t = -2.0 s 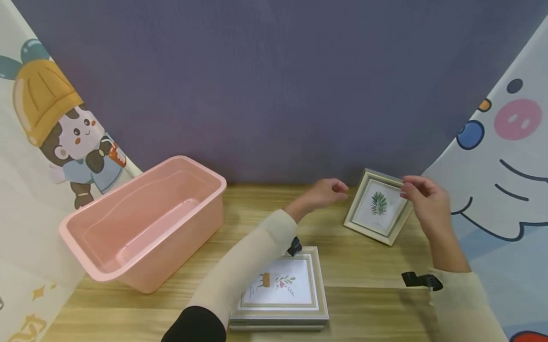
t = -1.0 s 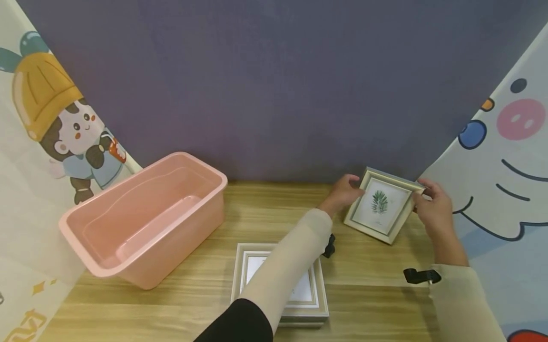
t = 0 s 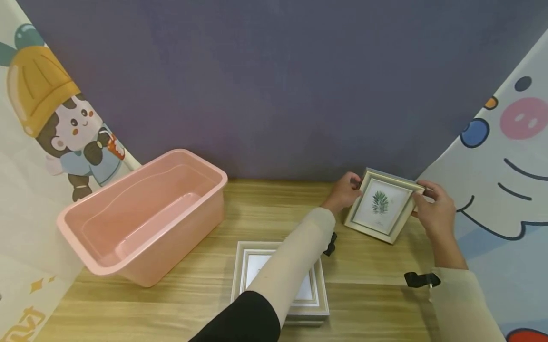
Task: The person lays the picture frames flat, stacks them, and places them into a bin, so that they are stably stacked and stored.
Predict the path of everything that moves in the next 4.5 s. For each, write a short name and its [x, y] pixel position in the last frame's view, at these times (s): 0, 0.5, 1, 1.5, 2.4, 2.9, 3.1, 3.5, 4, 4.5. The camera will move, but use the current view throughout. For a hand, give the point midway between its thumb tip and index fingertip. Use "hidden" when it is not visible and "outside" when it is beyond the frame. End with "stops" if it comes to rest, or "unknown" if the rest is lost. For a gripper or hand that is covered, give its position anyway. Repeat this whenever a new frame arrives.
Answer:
picture frame with green leaf print: [382, 205] [381, 203] [385, 197] [384, 192] [380, 185] [371, 184] [365, 186] [349, 188] [327, 187] [314, 193]
left hand: [366, 187] [365, 184] [367, 178] [366, 173] [352, 181] [335, 187] [330, 184] [319, 176] [304, 167] [295, 172]
right hand: [421, 187] [421, 185] [426, 178] [429, 175] [430, 180] [417, 182] [410, 187] [392, 197] [365, 208] [354, 201]

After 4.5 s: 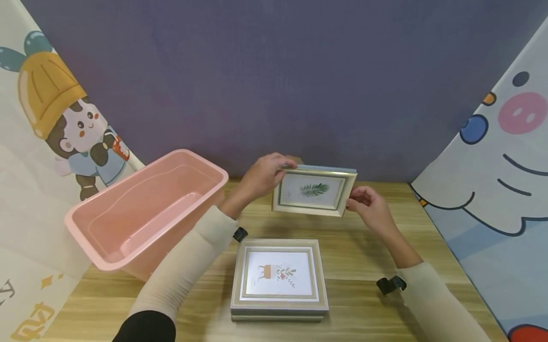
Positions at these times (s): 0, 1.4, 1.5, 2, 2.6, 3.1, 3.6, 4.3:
picture frame with green leaf print: [313, 191] [317, 195] [317, 195] [314, 195] [314, 199] [314, 199] [313, 199] [309, 202]
left hand: [294, 170] [295, 175] [293, 174] [285, 166] [285, 166] [284, 168] [280, 174] [277, 185]
right hand: [353, 199] [359, 187] [360, 188] [358, 191] [358, 192] [358, 192] [356, 193] [353, 194]

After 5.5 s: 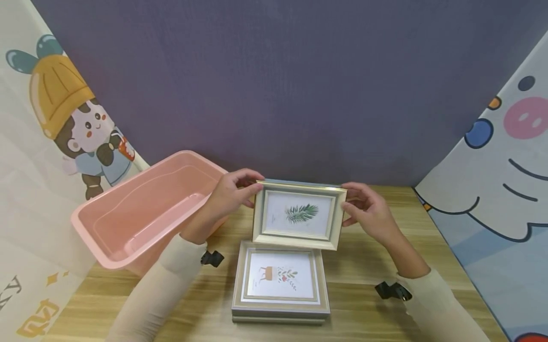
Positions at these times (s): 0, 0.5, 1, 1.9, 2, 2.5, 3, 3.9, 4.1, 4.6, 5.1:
picture frame with green leaf print: [300, 215] [289, 233] [282, 253] [282, 265] stops
left hand: [265, 185] [256, 200] [248, 221] [247, 235] [247, 236] [247, 236] [247, 237] [223, 203] [209, 196] [192, 208] [190, 216]
right hand: [345, 197] [332, 210] [322, 228] [318, 238] stops

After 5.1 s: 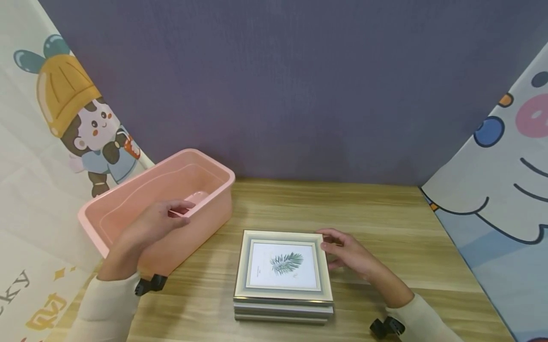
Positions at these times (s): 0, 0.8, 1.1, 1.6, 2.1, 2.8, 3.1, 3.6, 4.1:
pink plastic bin: [159, 211] [164, 209] [176, 205] [195, 201] [221, 194] [258, 190] [268, 189] [286, 189] [295, 189]
left hand: [193, 214] [196, 214] [203, 212] [215, 210] [233, 207] [264, 205] [274, 205] [290, 207] [299, 209]

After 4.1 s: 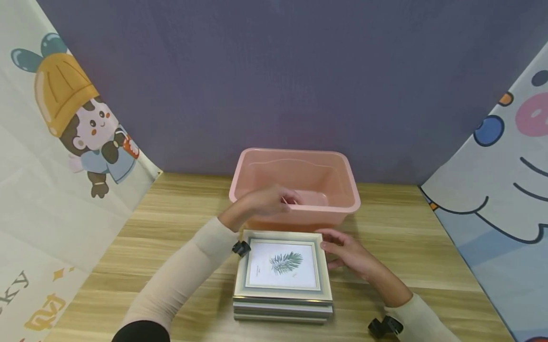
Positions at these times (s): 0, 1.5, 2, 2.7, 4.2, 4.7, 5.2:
stack of picture frames with deer print: [283, 313] [283, 313] [283, 313] [283, 313] [288, 302] stops
left hand: [298, 209] [248, 228] [249, 239] stops
right hand: [320, 240] [320, 241] [320, 240] [321, 241] [330, 246] stops

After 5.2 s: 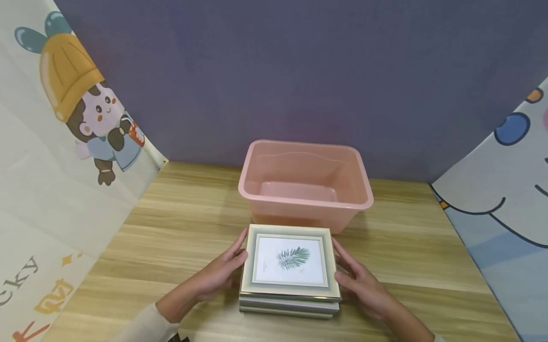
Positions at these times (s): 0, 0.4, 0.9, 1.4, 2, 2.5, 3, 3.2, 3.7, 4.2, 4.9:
picture frame with green leaf print: [290, 259] [290, 258] [291, 261] [296, 264] [295, 258] [300, 246] [307, 233] [310, 224] [317, 202] [321, 173] [320, 150]
stack of picture frames with deer print: [289, 307] [290, 307] [294, 308] [296, 311] [296, 308] [300, 301] [308, 293] [310, 287] [317, 270] [320, 238] [317, 209]
left hand: [249, 239] [247, 239] [249, 240] [252, 245] [248, 239] [248, 225] [248, 208] [247, 199] [252, 171] [256, 144] [265, 124]
right hand: [337, 256] [336, 254] [337, 257] [341, 258] [345, 251] [355, 237] [370, 224] [377, 216] [389, 193] [393, 166] [383, 143]

